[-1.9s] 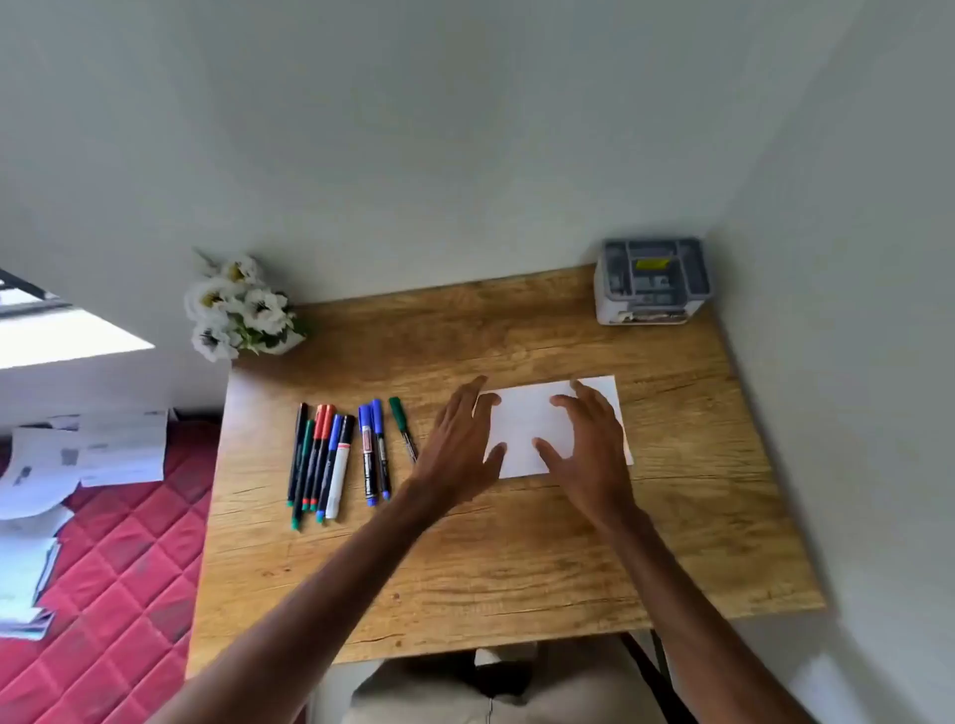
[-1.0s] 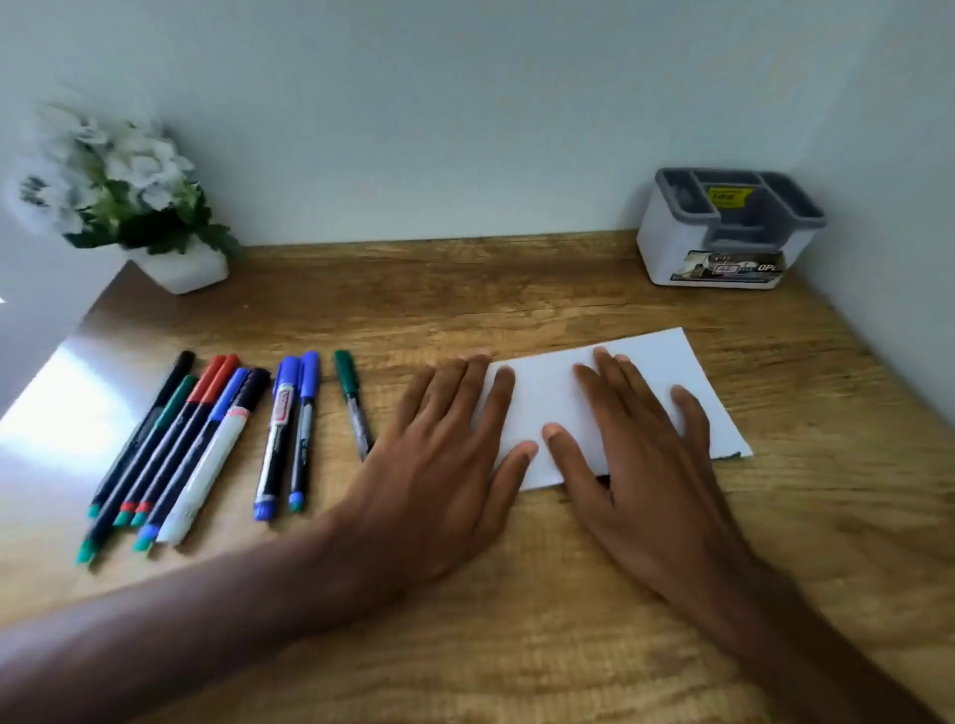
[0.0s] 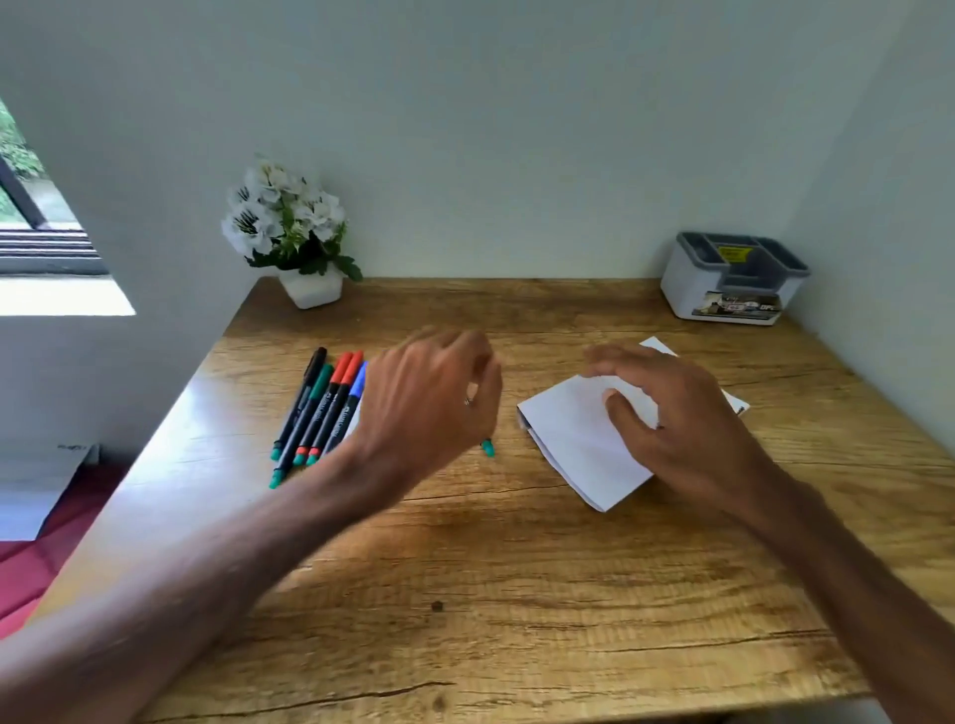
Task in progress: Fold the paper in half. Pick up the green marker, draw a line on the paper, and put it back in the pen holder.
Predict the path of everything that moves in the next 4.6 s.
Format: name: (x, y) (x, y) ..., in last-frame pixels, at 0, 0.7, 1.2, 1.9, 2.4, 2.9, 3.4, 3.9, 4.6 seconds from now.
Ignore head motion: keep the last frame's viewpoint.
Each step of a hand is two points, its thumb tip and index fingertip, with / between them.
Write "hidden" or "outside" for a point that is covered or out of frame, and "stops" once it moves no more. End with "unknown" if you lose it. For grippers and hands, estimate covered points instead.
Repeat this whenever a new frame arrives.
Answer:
folded white paper: (627, 418) (627, 418) (627, 418) (640, 419) (636, 428) (636, 428) (643, 425) (644, 429) (647, 438)
green marker: (483, 436) (465, 403) (602, 326) (595, 368) (573, 382) (644, 329) (637, 405) (670, 403) (668, 428)
green marker cap: (450, 364) (454, 358) (569, 315) (553, 357) (529, 382) (509, 401) (523, 433) (532, 440) (536, 437)
left hand: (493, 356)/(480, 372) (438, 333)/(427, 341) (531, 403)/(533, 360) (544, 403)/(534, 372) (500, 405)/(520, 365) (555, 426)/(538, 413) (571, 462)/(554, 461) (577, 472)/(585, 441) (563, 469)/(581, 427)
right hand: (608, 390)/(580, 369) (451, 381)/(463, 374) (587, 332)/(573, 346) (569, 364)/(556, 349) (566, 363)/(554, 365) (608, 334)/(589, 307) (595, 384)/(573, 393) (610, 397)/(596, 391) (594, 453)/(594, 457)

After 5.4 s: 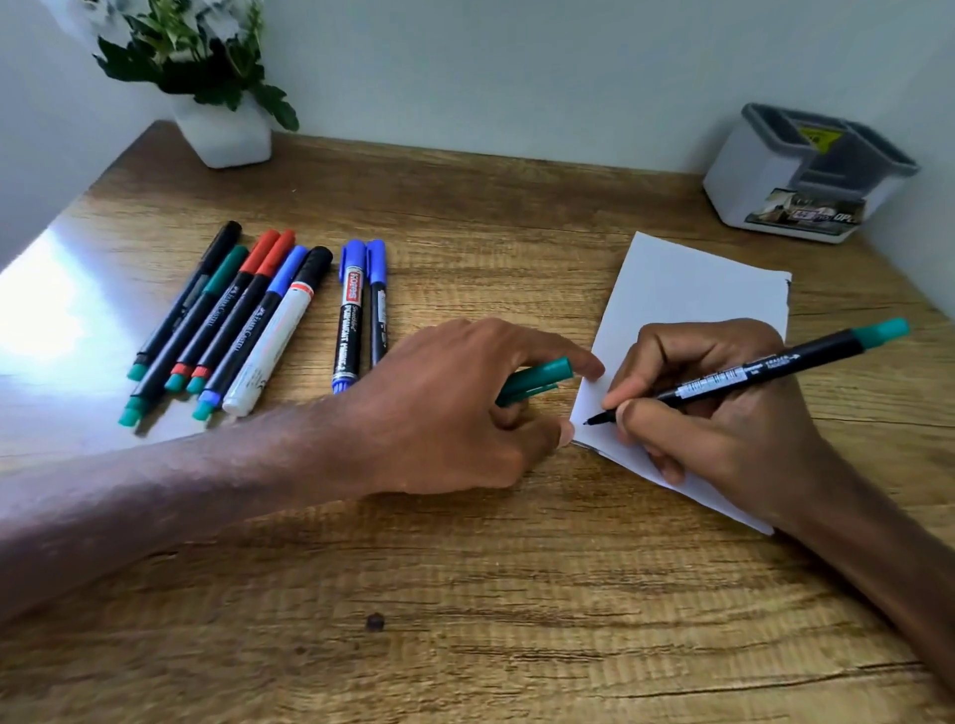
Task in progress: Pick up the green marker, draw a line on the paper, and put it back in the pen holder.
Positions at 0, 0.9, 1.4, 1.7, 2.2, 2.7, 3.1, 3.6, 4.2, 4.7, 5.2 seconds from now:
green marker: (746, 373) (751, 394) (725, 403) (725, 401) (723, 397) (726, 389) (725, 386) (752, 368) (845, 320) (850, 335) (840, 336)
green marker cap: (534, 381) (537, 402) (538, 401) (539, 402) (538, 402) (537, 402) (536, 401) (534, 402) (534, 365) (582, 340) (587, 336)
left hand: (587, 423)/(624, 360) (599, 437)/(617, 363) (601, 437)/(617, 360) (602, 438)/(619, 360) (602, 438)/(617, 362) (606, 439)/(622, 364) (605, 442)/(626, 369) (600, 439)/(623, 370) (624, 399)/(603, 358) (547, 315)/(577, 349) (553, 326)/(585, 333)
right hand: (619, 401)/(613, 418) (622, 420)/(616, 428) (614, 429)/(611, 436) (613, 425)/(607, 432) (612, 421)/(605, 430) (605, 418)/(604, 429) (614, 406)/(606, 421) (627, 383)/(630, 403) (696, 295)/(685, 304) (748, 318)/(704, 323) (736, 322)/(700, 331)

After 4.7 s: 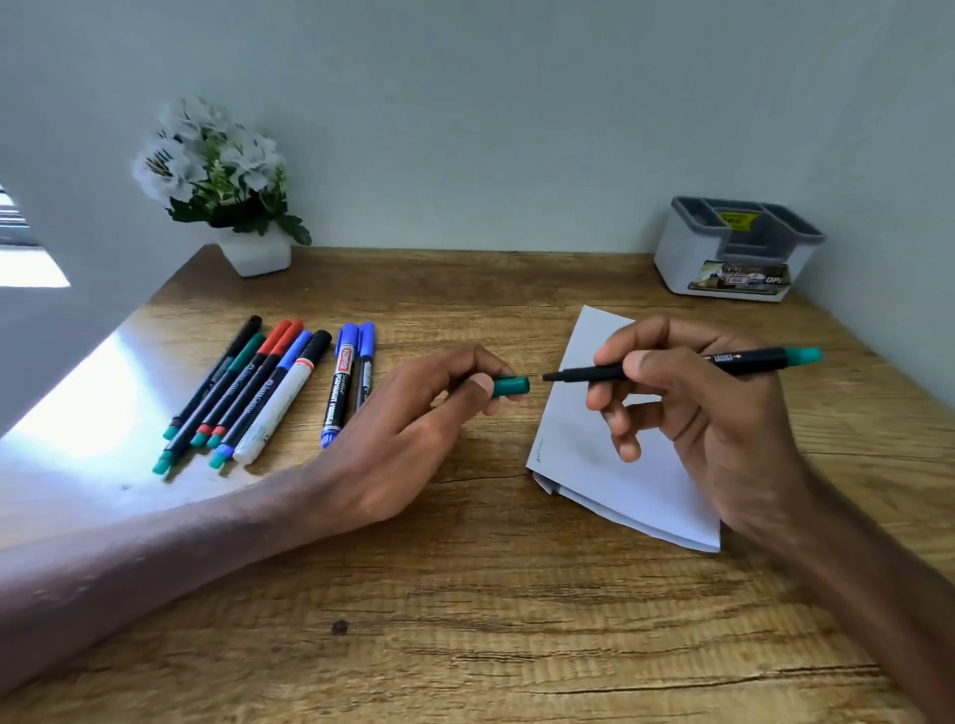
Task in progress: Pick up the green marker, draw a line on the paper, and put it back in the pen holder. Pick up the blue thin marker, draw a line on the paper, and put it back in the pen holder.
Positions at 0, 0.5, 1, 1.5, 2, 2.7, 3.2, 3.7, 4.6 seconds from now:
green marker: (682, 366) (681, 368) (637, 361) (618, 308) (755, 173) (714, 206) (706, 200) stops
green marker cap: (507, 387) (513, 383) (548, 383) (543, 291) (788, 117) (720, 185) (706, 188) stops
left hand: (485, 370)/(514, 396) (491, 378)/(519, 384) (533, 391)/(551, 379) (547, 296)/(548, 283) (552, 305)/(541, 317) (538, 308)/(543, 326) (531, 315)/(526, 336) (394, 315)/(421, 309) (350, 337)/(395, 330)
right hand: (632, 361)/(597, 367) (627, 366)/(597, 374) (586, 366)/(581, 374) (640, 321)/(630, 299) (731, 185)/(747, 162) (709, 213)/(719, 204) (662, 219)/(669, 206) (468, 370)/(465, 359) (475, 378)/(472, 373)

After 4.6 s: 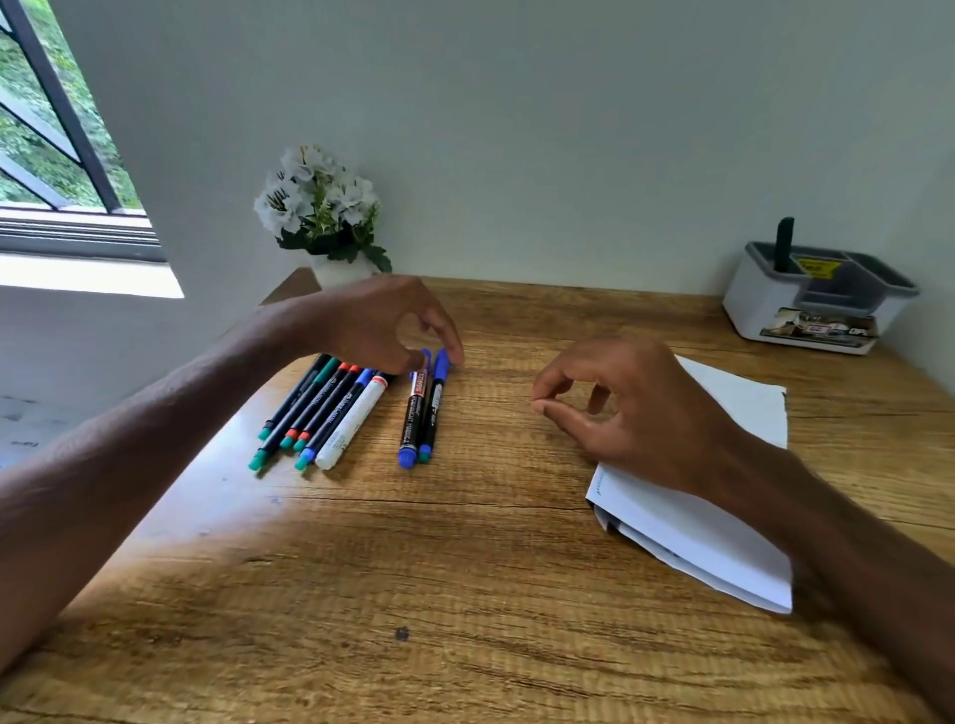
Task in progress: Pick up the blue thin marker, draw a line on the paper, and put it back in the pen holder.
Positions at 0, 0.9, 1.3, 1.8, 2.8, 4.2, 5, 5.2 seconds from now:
thin blue marker: (433, 405) (514, 351) (605, 332) (664, 353) (704, 334) (720, 439) stops
thin blue marker cap: (440, 366) (461, 323) (544, 330) (618, 349) (569, 337) (601, 374) stops
left hand: (423, 359)/(464, 357) (489, 327)/(496, 323) (563, 338)/(574, 313) (625, 349)/(619, 349) (596, 357)/(566, 368) (599, 496)/(609, 395) (600, 498)/(614, 401) (603, 502)/(614, 401)
right hand: (540, 408)/(537, 403) (572, 344)/(566, 341) (611, 346)/(593, 324) (636, 360)/(625, 353) (704, 337)/(667, 289) (632, 462)/(633, 474) stops

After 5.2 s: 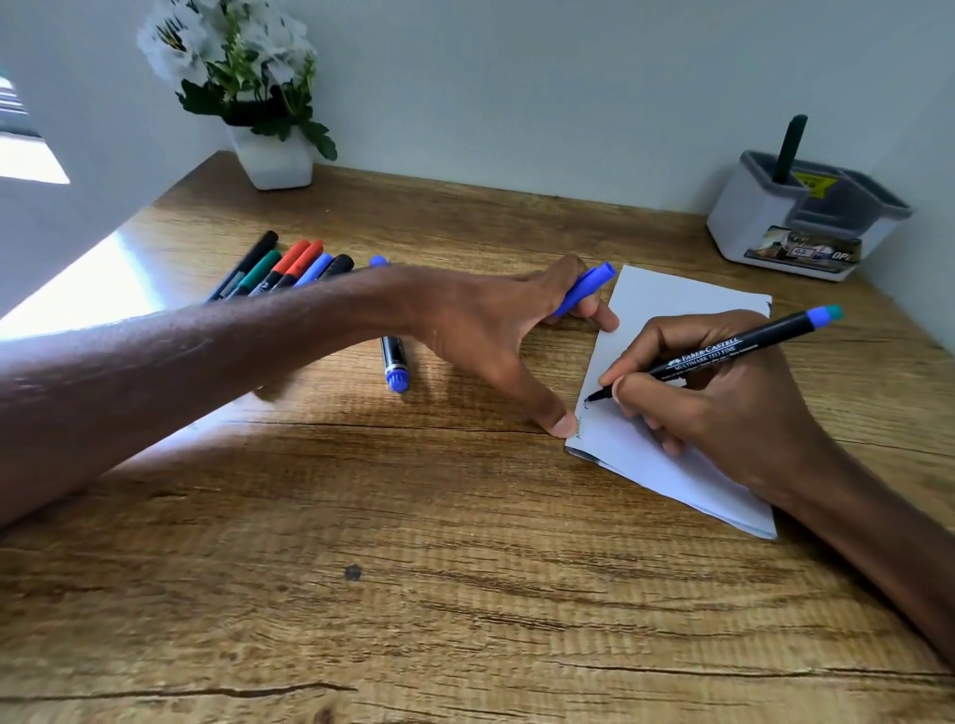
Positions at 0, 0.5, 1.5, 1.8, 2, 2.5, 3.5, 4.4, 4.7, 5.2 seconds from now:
thin blue marker: (713, 354) (713, 350) (751, 310) (787, 287) (800, 284) (790, 290) (726, 239) (919, 77) (859, 119) (811, 166)
thin blue marker cap: (583, 290) (583, 290) (583, 291) (591, 285) (596, 280) (610, 268) (627, 213) outside (898, 75) (818, 157)
right hand: (610, 377)/(613, 391) (614, 374)/(614, 385) (653, 317)/(643, 313) (693, 281)/(690, 265) (743, 261)/(702, 247) (723, 267)/(694, 255) (774, 234)/(748, 214) (902, 83)/outside (880, 97)/(912, 40) (846, 165)/(842, 107)

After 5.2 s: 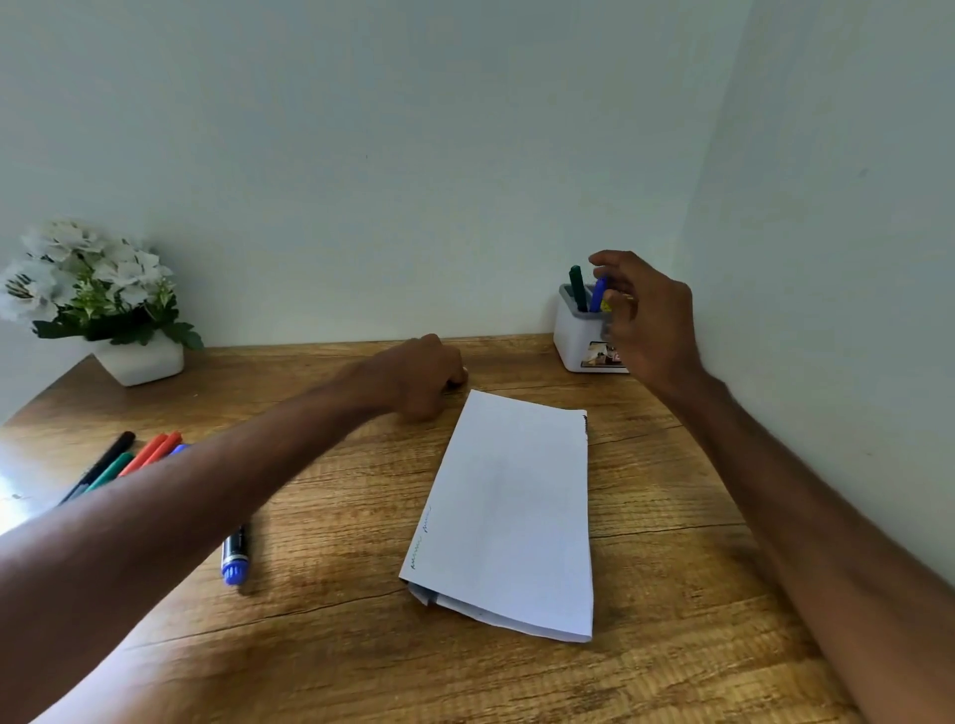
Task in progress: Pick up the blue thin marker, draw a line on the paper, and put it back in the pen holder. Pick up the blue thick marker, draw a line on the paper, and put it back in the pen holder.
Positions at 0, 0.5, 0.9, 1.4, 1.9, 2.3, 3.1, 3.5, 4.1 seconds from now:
thick blue marker: (234, 543) (234, 543) (234, 543) (273, 493) (408, 428) (454, 440) (485, 426) (510, 386) (503, 466)
thick blue marker cap: (200, 464) (200, 464) (200, 464) (227, 451) (352, 439) (412, 446) (387, 447) (393, 452) (388, 459)
left hand: (432, 388)/(449, 391) (394, 398)/(423, 407) (242, 386)/(279, 382) (222, 398)/(252, 394) (364, 441)/(378, 429) (415, 460)/(428, 419) (409, 456)/(396, 471) (440, 542)/(425, 468) (444, 564)/(423, 468)
right hand: (618, 296)/(600, 259) (505, 351)/(466, 339) (293, 479)/(278, 470) (237, 480)/(256, 460) (389, 436)/(370, 437) (418, 457)/(415, 450) (484, 400)/(447, 411) (472, 382)/(451, 383) (448, 511)/(433, 496)

